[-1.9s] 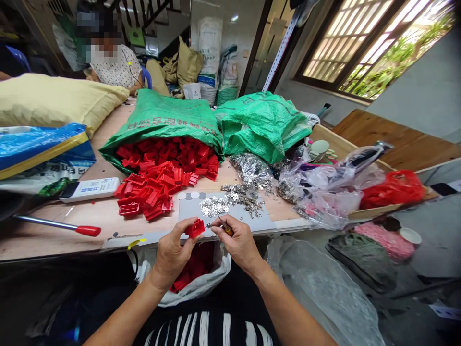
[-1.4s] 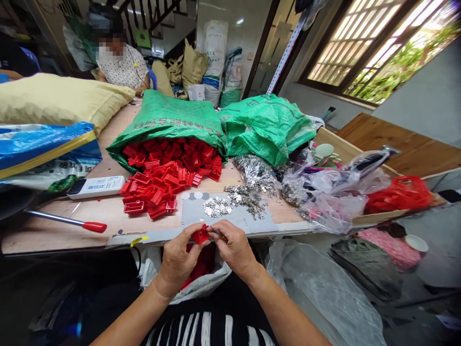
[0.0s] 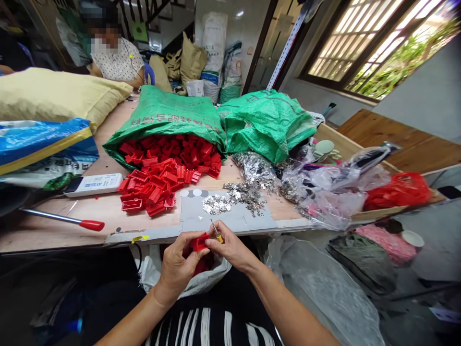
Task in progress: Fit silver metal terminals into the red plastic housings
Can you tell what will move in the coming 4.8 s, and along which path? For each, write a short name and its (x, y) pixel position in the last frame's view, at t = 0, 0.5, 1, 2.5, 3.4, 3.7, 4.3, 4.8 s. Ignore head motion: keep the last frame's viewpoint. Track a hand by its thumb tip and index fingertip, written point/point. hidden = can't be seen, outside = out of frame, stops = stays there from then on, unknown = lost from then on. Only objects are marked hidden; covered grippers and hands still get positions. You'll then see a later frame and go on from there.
red plastic housing: (200, 243) (197, 252) (183, 233) (185, 233) (186, 229) stops
small yellow-handled screwdriver: (218, 235) (216, 240) (209, 214) (208, 230) (208, 228) (209, 233) (203, 233) (202, 233)
left hand: (205, 248)/(203, 234) (201, 259)/(198, 242) (177, 230)/(175, 228) (183, 231)/(186, 216) (190, 235)/(190, 219) (191, 233)/(196, 221) stops
right hand: (205, 240)/(212, 236) (206, 254)/(207, 241) (204, 217)/(202, 214) (193, 233)/(199, 233) (206, 231)/(199, 227) (205, 235)/(201, 232) (205, 235)/(199, 234) (202, 235)/(197, 231)

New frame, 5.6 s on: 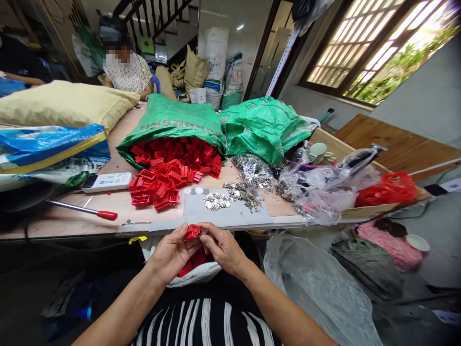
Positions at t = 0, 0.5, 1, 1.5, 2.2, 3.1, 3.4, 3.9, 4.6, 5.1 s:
red plastic housing: hidden hidden (175, 198) (182, 200) (190, 232) (193, 228) (191, 230) (191, 229) (197, 238) (200, 238)
small yellow-handled screwdriver: hidden hidden hidden hidden hidden (224, 225) (211, 230) (218, 222) (214, 231) (214, 232)
left hand: (188, 225)/(193, 226) (190, 229)/(193, 228) (187, 239)/(184, 241) (184, 226)/(184, 228) (192, 230)/(189, 220) (199, 233)/(193, 221) (198, 237)/(194, 221) (197, 237)/(193, 222) (204, 243)/(204, 229) (206, 245)/(205, 232)
right hand: (201, 237)/(195, 226) (202, 229)/(197, 234) (182, 213)/(181, 205) (187, 205)/(184, 205) (240, 215)/(238, 213) (214, 224)/(213, 226) (205, 229)/(200, 229) (207, 223)/(202, 223) (203, 235)/(211, 233) (210, 239)/(206, 235)

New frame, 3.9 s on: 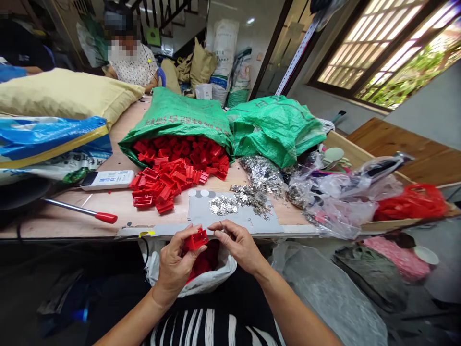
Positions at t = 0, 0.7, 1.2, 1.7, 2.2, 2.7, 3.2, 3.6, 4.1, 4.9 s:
red plastic housing: (197, 239) (203, 249) (207, 250) (194, 237) (193, 239) (196, 234) (197, 233) (197, 233) (194, 223) (194, 224)
small yellow-handled screwdriver: (226, 233) (221, 241) (221, 243) (233, 221) (232, 223) (232, 224) (218, 240) (223, 230) (217, 229) (213, 231)
silver metal terminal: hidden hidden hidden hidden hidden (220, 226) (205, 239) hidden hidden hidden
left hand: (203, 247)/(199, 230) (210, 254)/(210, 238) (213, 257)/(212, 242) (199, 241)/(193, 232) (198, 242)/(193, 234) (198, 234)/(195, 219) (199, 235)/(198, 218) (200, 236)/(198, 218) (198, 230)/(201, 214) (196, 230)/(199, 218)
right hand: (214, 233)/(208, 232) (209, 245)/(217, 242) (218, 251)/(212, 244) (224, 224)/(224, 221) (238, 211)/(236, 211) (223, 224)/(220, 224) (211, 243)/(203, 242) (215, 235)/(209, 227) (211, 231)/(207, 228) (209, 231)/(203, 228)

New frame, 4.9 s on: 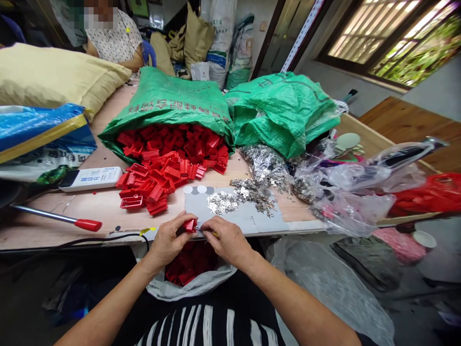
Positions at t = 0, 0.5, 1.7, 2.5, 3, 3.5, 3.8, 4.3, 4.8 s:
small yellow-handled screwdriver: (212, 233) (207, 223) (208, 230) (205, 231) (213, 232) (211, 232) (205, 230) stops
left hand: (193, 232)/(196, 218) (192, 237)/(190, 221) (190, 229)/(200, 210) stops
right hand: (206, 233)/(200, 230) (196, 229)/(201, 227) (207, 234)/(198, 227) stops

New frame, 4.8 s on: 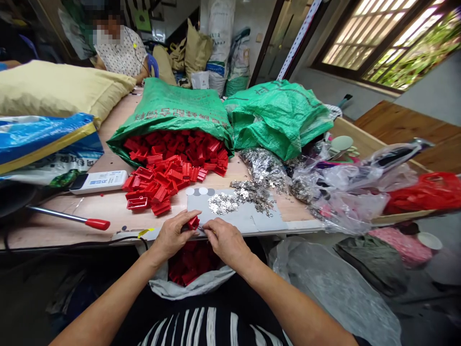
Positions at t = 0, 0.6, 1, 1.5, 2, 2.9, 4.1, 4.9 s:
red plastic housing: (193, 223) (193, 225) (192, 241) (193, 246) (194, 251) hidden hidden hidden
red plastic housing: (161, 208) (161, 208) (161, 208) (161, 208) (161, 208) (163, 211) (187, 248) (191, 244)
small yellow-handled screwdriver: (206, 230) (209, 228) (211, 241) (210, 245) hidden hidden hidden hidden
left hand: (196, 231)/(201, 212) (198, 233)/(200, 218) (196, 234)/(195, 228) (189, 231)/(197, 237) (193, 242)/(192, 246) (178, 240)/(177, 242) (196, 253)/(191, 239) (198, 252)/(192, 235)
right hand: (207, 231)/(203, 231) (212, 232)/(205, 226) (211, 250)/(202, 231) (207, 254)/(197, 237) (204, 241)/(195, 244) (170, 214)/(167, 206) (272, 218)/(270, 213) (271, 212)/(270, 213)

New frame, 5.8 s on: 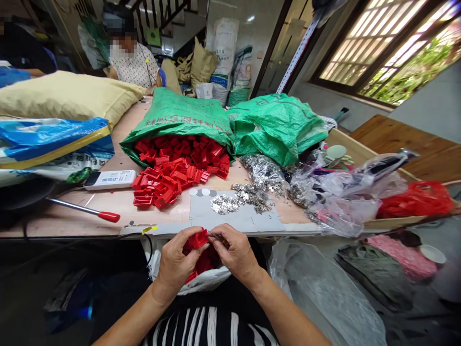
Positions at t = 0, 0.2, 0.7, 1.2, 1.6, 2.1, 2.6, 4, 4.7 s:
red plastic housing: (198, 239) (199, 241) (200, 244) (202, 243) (207, 250) (206, 250) (196, 233) stops
small yellow-handled screwdriver: (220, 239) (220, 241) (221, 242) (227, 235) (224, 237) (224, 241) (227, 212) (217, 225) (216, 227)
left hand: (205, 245)/(203, 230) (205, 246)/(205, 231) (204, 247)/(204, 232) (206, 247)/(206, 233) (209, 251)/(213, 239) (211, 256)/(211, 241) (201, 240)/(197, 229) (201, 237)/(197, 225) (203, 237)/(202, 226)
right hand: (213, 237)/(209, 237) (214, 238)/(208, 237) (211, 239)/(207, 242) (213, 238)/(217, 237) (210, 243)/(219, 240) (215, 249)/(219, 242) (215, 217)/(215, 216) (204, 226)/(208, 228) (205, 226)/(210, 232)

